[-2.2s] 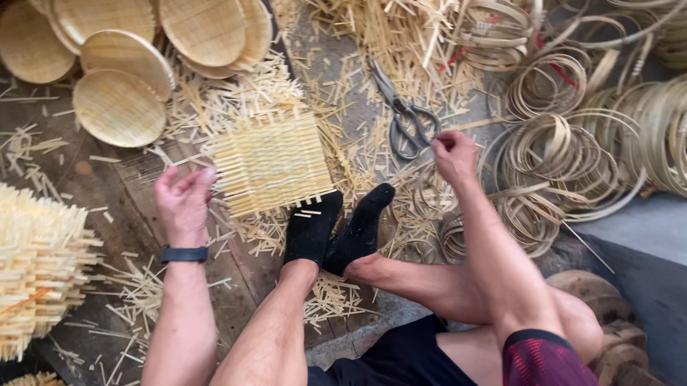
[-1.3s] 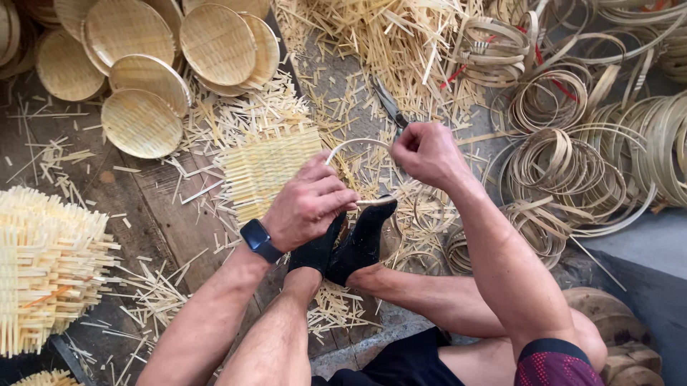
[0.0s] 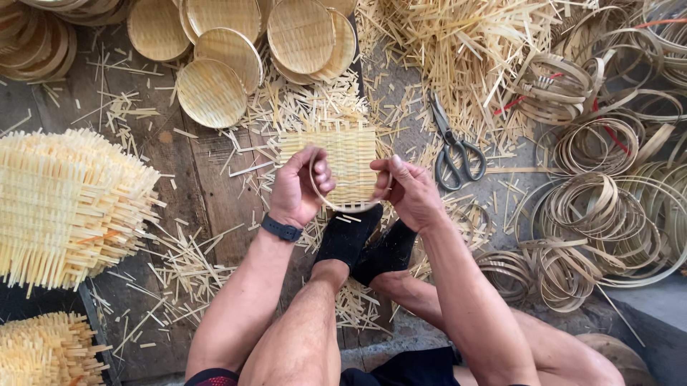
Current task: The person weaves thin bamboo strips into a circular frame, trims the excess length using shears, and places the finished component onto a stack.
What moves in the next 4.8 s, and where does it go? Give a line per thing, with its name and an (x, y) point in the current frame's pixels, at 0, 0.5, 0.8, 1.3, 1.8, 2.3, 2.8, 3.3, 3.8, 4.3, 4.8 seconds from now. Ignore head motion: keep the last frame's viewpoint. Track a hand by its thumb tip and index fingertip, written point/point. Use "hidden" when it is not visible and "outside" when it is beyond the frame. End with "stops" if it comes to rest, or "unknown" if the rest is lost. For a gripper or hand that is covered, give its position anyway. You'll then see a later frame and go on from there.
yellow woven bamboo mat: (331, 163) (331, 163) (331, 163) (331, 163) (331, 163) (331, 163) (335, 177) (337, 180) (338, 182) (343, 182) (349, 182)
thin bamboo rim strip: (350, 193) (346, 201) (335, 193) (333, 166) (333, 163) (333, 163) (338, 182) (339, 182) (338, 185) (342, 181) (346, 182)
left hand: (308, 143)/(322, 155) (330, 158)/(316, 172) (308, 148)/(309, 158) (304, 163)/(300, 158) (305, 162)/(300, 156) (305, 161)/(296, 152) (310, 180)/(304, 172) (312, 175)/(306, 172) (312, 175)/(308, 172) (341, 156)/(341, 150) (347, 151)/(338, 157)
right hand: (396, 156)/(374, 166) (364, 164)/(381, 184) (366, 169)/(366, 169) (361, 157)/(364, 150) (363, 155)/(364, 151) (359, 156)/(363, 156) (363, 175)/(369, 167) (365, 174)/(367, 171) (366, 178)/(370, 175) (353, 199)/(342, 222) (352, 204)/(339, 221)

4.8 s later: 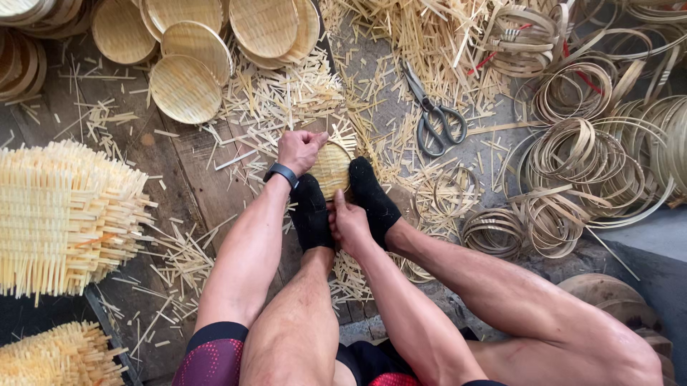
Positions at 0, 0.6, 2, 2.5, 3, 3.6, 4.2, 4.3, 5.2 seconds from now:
metal shears: (430, 108) (430, 108) (429, 111) (428, 127) (400, 147) (391, 139) stops
yellow woven bamboo mat: (331, 165) (324, 167) (352, 147) (358, 148) (363, 150) (344, 127) (338, 124) stops
left hand: (327, 136)/(320, 143) (319, 136)/(313, 138) (332, 172)/(331, 141) (321, 160)/(341, 140) (332, 162)/(339, 134) (340, 163)/(344, 135) (345, 159)/(333, 134) stops
right hand: (340, 188)/(329, 207) (337, 144)/(348, 148) (418, 152)/(434, 125) (438, 157)/(446, 146) (400, 166)/(420, 145) (403, 146)/(420, 140) (408, 145)/(419, 142) (409, 147)/(422, 142) (400, 156)/(423, 138)

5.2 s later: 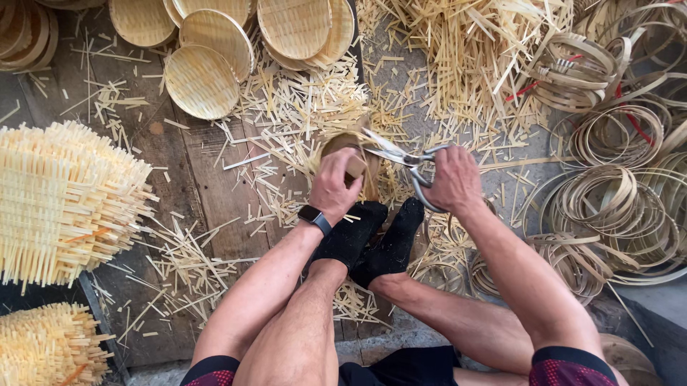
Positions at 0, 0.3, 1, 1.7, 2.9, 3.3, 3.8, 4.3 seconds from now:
metal shears: (410, 161) (408, 157) (402, 158) (409, 154) (399, 155) (451, 132) (446, 130) (446, 130)
yellow woven bamboo mat: (356, 139) (358, 144) (350, 140) hidden hidden hidden (351, 178) (346, 169)
round wooden mold with square handle: (348, 161) (352, 167) (348, 164) (349, 165) (349, 169) (349, 169) (351, 181) (346, 168)
left hand: (360, 177)/(351, 149) (349, 183)/(356, 155) (355, 181)/(363, 159) (350, 183)/(353, 154) (347, 180)/(364, 169) (333, 151)/(325, 133) (339, 161)/(339, 152) (324, 180)/(330, 181)
right hand: (417, 176)/(443, 161) (432, 166)/(441, 160) (413, 172)/(439, 157) (431, 168)/(443, 162) (415, 169)/(437, 158) (454, 169)/(472, 148) (371, 169)/(371, 167) (366, 170)/(367, 176)

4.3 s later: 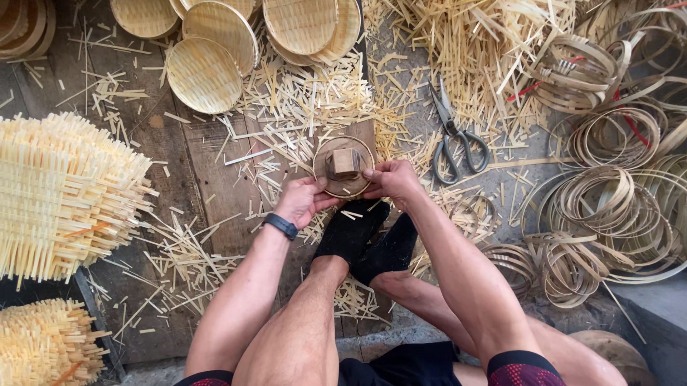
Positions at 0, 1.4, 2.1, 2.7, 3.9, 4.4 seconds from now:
round wooden mold with square handle: (345, 166) (352, 177) (363, 175) (338, 156) (333, 157) hidden
pale woven bamboo mat: hidden (25, 191) (25, 191) (25, 191) (139, 165) (168, 155)
yellow woven bamboo mat: hidden hidden hidden hidden outside (311, 168)
left hand: (322, 179)/(329, 179) (336, 147)/(342, 151) (270, 70)/(288, 89) (138, 168)/(115, 163) (107, 168)/(102, 176) (279, 161)/(257, 150)
right hand: (364, 169)/(366, 175) (346, 180)/(362, 176) (380, 169)/(374, 170) (357, 158)/(352, 162) (369, 165)/(362, 170) (374, 155)/(368, 147)

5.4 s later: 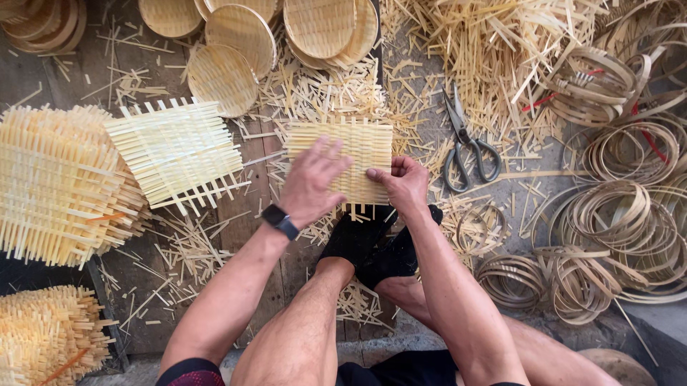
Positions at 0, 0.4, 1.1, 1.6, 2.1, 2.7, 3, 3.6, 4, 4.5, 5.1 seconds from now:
yellow woven bamboo mat: (340, 164) (363, 157) stops
thin bamboo rim strip: (530, 174) (530, 174) (501, 194) (398, 114) (437, 137) (385, 251) (379, 236) (365, 203) (373, 206) (361, 179) (362, 192)
left hand: (338, 185)/(345, 154) (346, 197)/(353, 177) (403, 183)/(395, 156) (342, 122)/(357, 132) (395, 155)/(408, 143) (339, 151)/(334, 193) (318, 153)/(318, 197) (336, 138)/(343, 156) (354, 137)/(342, 153) (326, 124)/(339, 137) (343, 133)/(340, 149)
right hand: (370, 171)/(380, 163) (441, 165)/(447, 162) (523, 181)/(525, 184) (401, 200)/(413, 177) (434, 157)/(447, 156) (353, 203)/(355, 198) (340, 204)/(338, 199) (424, 148)/(406, 164) (405, 152)/(424, 185) (418, 132)/(396, 140) (395, 140)/(388, 157)

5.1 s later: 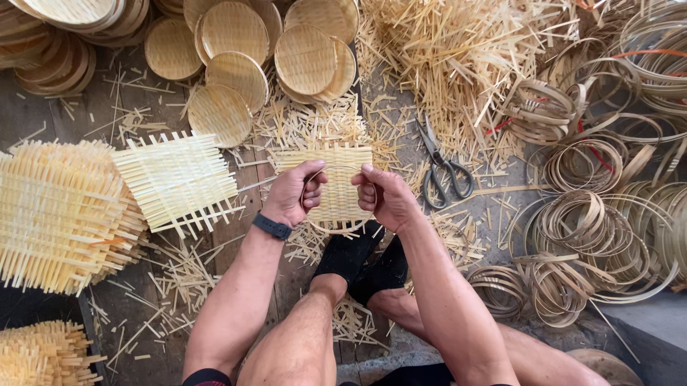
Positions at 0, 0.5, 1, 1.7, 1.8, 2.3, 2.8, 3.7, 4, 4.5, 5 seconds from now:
metal shears: (438, 161) (438, 161) (438, 161) (438, 161) (438, 161) (438, 161) (438, 161) (438, 161) (438, 161) (438, 161) (452, 159)
yellow woven bamboo mat: (331, 186) (331, 186) (331, 186) (331, 186) (331, 186) (350, 191) (360, 194) (367, 196) (364, 196) (363, 185) (366, 196)
thin bamboo rim strip: (339, 217) (341, 200) (335, 186) (339, 178) (340, 180) (348, 182) (349, 184) (354, 184) (351, 186) (351, 179) hidden
left hand: (320, 163)/(317, 178) (305, 158)/(321, 167) (309, 184)/(305, 179) (314, 172)/(309, 167) (315, 172)/(309, 167) (321, 174)/(318, 169) (324, 181)/(321, 176) (357, 152)/(348, 157) (354, 150)/(347, 159) (350, 155)/(347, 148) (369, 218)/(379, 209)
right hand: (367, 167)/(361, 183) (379, 163)/(377, 177) (365, 177)/(365, 174) (367, 173)/(369, 168) (369, 175)/(372, 170) (373, 177)/(379, 176) (378, 179)/(382, 176) (351, 210)/(355, 224) (372, 170)/(376, 180) (393, 168)/(395, 169) (449, 188)/(462, 178)

